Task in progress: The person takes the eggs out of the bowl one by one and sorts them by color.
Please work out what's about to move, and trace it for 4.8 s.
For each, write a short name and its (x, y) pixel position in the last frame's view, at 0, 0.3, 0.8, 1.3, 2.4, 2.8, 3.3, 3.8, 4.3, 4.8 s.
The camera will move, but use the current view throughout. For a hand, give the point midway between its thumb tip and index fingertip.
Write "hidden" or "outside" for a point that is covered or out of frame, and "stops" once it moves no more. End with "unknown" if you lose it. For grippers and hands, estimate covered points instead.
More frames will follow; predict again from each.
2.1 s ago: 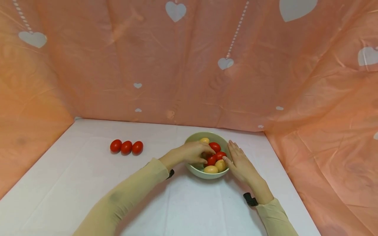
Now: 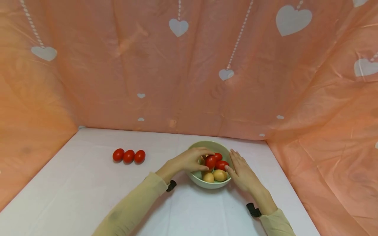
red egg: (210, 162) (207, 158) (195, 152) (177, 148) (152, 155) stops
left hand: (209, 162) (206, 159) (193, 153) (175, 149) (150, 156) (149, 156) (148, 156) (150, 154) (162, 144) (184, 143)

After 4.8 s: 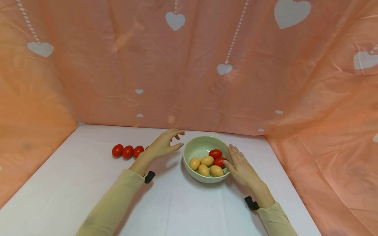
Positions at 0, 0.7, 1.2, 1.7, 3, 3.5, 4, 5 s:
red egg: (215, 154) (215, 154) (215, 154) (215, 154) (213, 153) (213, 148) (206, 144) (176, 143)
left hand: (182, 139) (208, 146) (212, 151) (216, 153) (213, 154) (213, 150) (206, 145) (176, 144)

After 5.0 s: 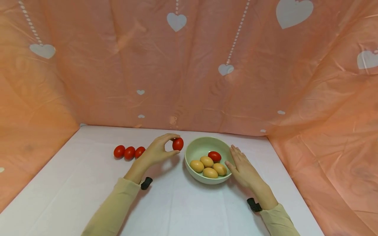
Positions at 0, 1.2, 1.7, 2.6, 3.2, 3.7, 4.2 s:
red egg: (178, 144) (163, 152) stops
left hand: (177, 145) (163, 153) (162, 154) (162, 152) (170, 143) (187, 142) (204, 148)

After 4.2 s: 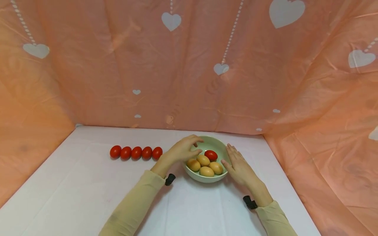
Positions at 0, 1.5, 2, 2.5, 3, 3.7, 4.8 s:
red egg: (211, 155) (212, 155) (212, 155) (212, 153) (210, 147) (195, 139) (172, 145)
left hand: (201, 147) (214, 155) (213, 156) (212, 154) (210, 148) (195, 140) (171, 145)

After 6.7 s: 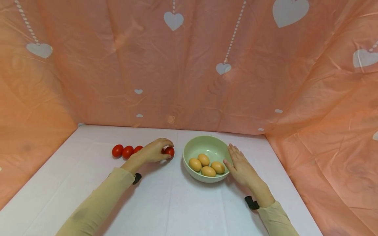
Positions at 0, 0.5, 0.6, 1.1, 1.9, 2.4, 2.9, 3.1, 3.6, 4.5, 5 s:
yellow egg: (203, 159) (203, 159) (203, 159) (203, 159) (203, 159) (204, 159) (205, 157) (205, 155) (200, 150) (170, 153) (148, 157)
left hand: (170, 152) (177, 145) (180, 145) (197, 147) (206, 158) (206, 159) (206, 157) (207, 155) (201, 150) (172, 154) (150, 158)

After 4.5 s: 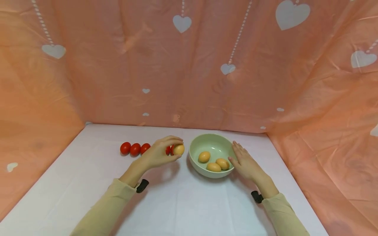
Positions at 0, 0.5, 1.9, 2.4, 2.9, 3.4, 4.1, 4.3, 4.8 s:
yellow egg: (178, 149) (158, 153) (115, 171) stops
left hand: (179, 150) (159, 155) (116, 171) (116, 172) (118, 168) (136, 158) (172, 149) (181, 148) (198, 149)

